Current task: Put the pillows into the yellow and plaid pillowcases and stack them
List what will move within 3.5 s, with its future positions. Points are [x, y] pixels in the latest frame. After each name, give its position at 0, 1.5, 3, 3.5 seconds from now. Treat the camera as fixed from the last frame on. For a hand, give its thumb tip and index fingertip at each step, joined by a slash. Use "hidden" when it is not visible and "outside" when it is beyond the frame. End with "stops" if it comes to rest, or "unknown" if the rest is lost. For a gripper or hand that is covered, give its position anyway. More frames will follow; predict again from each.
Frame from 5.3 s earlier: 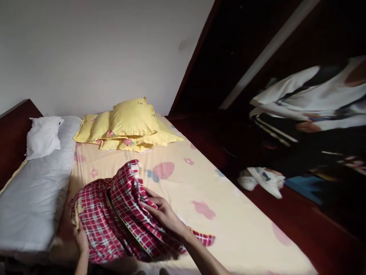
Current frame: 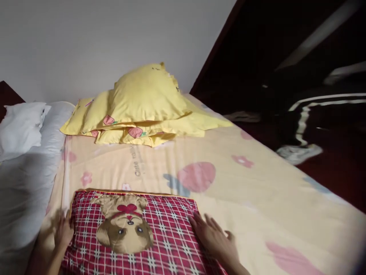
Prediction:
red plaid pillow with bear print: [137, 235] [141, 241] [135, 259] [139, 253]
left hand: [72, 214]/[72, 206] [112, 242]/[110, 225] outside/[75, 263] [135, 229]/[135, 210]
right hand: [193, 217]/[191, 210] [166, 263]/[166, 242] outside [133, 233]/[129, 212]

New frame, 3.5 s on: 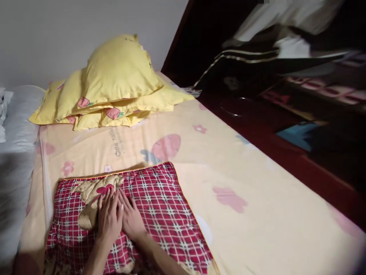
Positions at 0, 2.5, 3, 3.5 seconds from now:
left hand: [118, 205]/[117, 189] [100, 239]/[95, 224] [96, 238]/[94, 220] [84, 229]/[84, 214]

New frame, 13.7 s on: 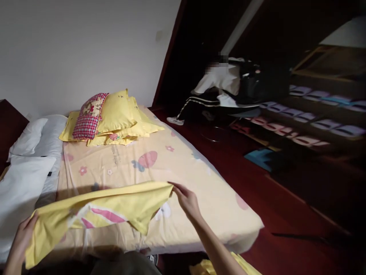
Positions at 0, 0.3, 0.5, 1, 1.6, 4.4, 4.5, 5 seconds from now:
yellow rabbit-print pillowcase: [100, 210] [106, 210] [107, 201] [113, 204] [94, 219] [118, 187] [117, 188] [123, 200]
left hand: [41, 211]/[39, 215] [73, 209]/[74, 211] [85, 203]/[87, 205] [92, 228]/[92, 212] [36, 217]/[41, 213] [75, 162]/[74, 162] [83, 164]/[83, 163] [85, 178]/[84, 173]
right hand: [173, 186]/[167, 183] [135, 201]/[132, 195] [104, 230]/[103, 208] [99, 206]/[95, 209] [125, 212]/[116, 205] [139, 153]/[139, 154] [128, 159]/[127, 158] [136, 170]/[136, 163]

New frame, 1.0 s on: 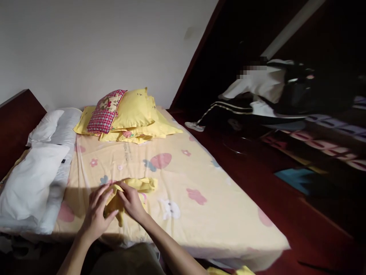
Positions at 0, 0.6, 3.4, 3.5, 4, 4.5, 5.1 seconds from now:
yellow rabbit-print pillowcase: [126, 194] [107, 204] [128, 183] [127, 184] [131, 196] stops
left hand: [111, 207]/[112, 193] [68, 185]/[71, 183] [88, 153]/[87, 153] [95, 156]/[95, 155] [95, 170]/[94, 165] [96, 168]/[94, 163] [112, 182]/[110, 175]
right hand: [118, 189]/[114, 192] [139, 202]/[130, 195] [154, 152]/[153, 153] [141, 157]/[140, 156] [148, 170]/[148, 163] [151, 170]/[152, 165] [134, 180]/[133, 174]

